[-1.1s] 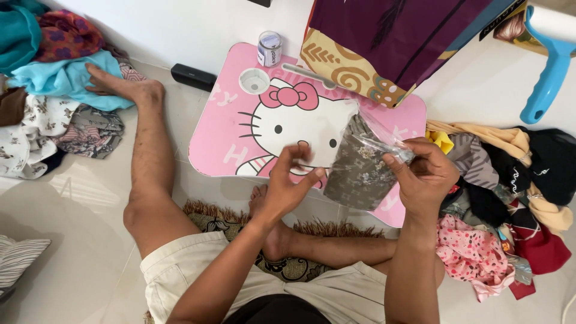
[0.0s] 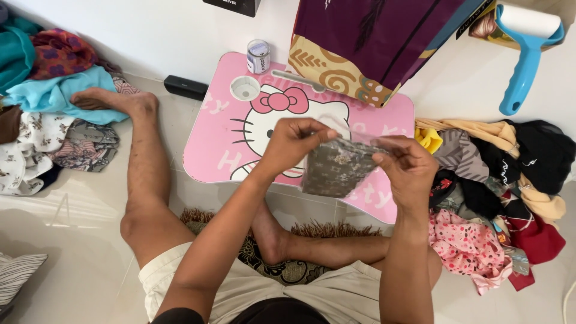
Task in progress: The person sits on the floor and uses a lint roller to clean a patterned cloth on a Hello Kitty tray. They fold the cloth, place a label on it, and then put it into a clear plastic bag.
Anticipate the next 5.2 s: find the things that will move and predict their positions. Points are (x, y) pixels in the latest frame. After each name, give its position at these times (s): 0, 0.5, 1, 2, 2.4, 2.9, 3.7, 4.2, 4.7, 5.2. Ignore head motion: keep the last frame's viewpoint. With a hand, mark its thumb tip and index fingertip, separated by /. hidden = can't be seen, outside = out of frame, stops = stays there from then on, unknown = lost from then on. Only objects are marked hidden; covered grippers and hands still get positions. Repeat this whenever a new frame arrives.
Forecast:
clear plastic bag with folded patterned cloth: (338, 165) (323, 142) (319, 147) (324, 146) (330, 144) (332, 143) (333, 146) (330, 147) (328, 147) (322, 147)
small white brand label: hidden (308, 120) (311, 126) (311, 126) (311, 126) (317, 128) (320, 129) (331, 144) (337, 155) (336, 150)
left hand: (334, 136)/(332, 135) (315, 177)/(317, 172) (325, 191)/(326, 186) (329, 172)/(326, 165) (306, 126)/(310, 120) (307, 130)/(313, 122) (309, 136)/(313, 126) (306, 135)/(310, 126) (304, 134)/(310, 125) (308, 158)/(311, 144)
right hand: (371, 156)/(381, 144) (350, 175)/(352, 176) (318, 217)/(322, 202) (316, 195)/(318, 176) (311, 186)/(318, 152) (308, 197)/(318, 148) (311, 190)/(320, 148) (317, 195)/(329, 160) (344, 200)/(349, 170) (352, 208)/(354, 192)

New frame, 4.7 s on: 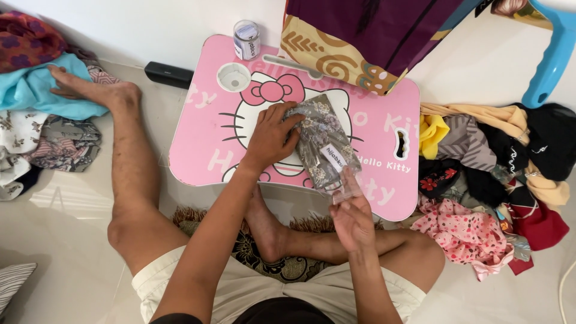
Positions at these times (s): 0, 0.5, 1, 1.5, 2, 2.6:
clear plastic bag with folded patterned cloth: (324, 144) (318, 144) (320, 141) (349, 126) (344, 121) (360, 102)
left hand: (298, 130)/(303, 119) (302, 159)/(305, 144) (319, 185)/(327, 181) (329, 105)/(338, 96) (337, 107)/(322, 62) (355, 102)/(352, 86)
right hand: (342, 204)/(346, 168) (350, 211)/(353, 192) (353, 189)/(375, 161) (380, 142)/(386, 142) (384, 115)/(402, 92) (388, 108)/(400, 107)

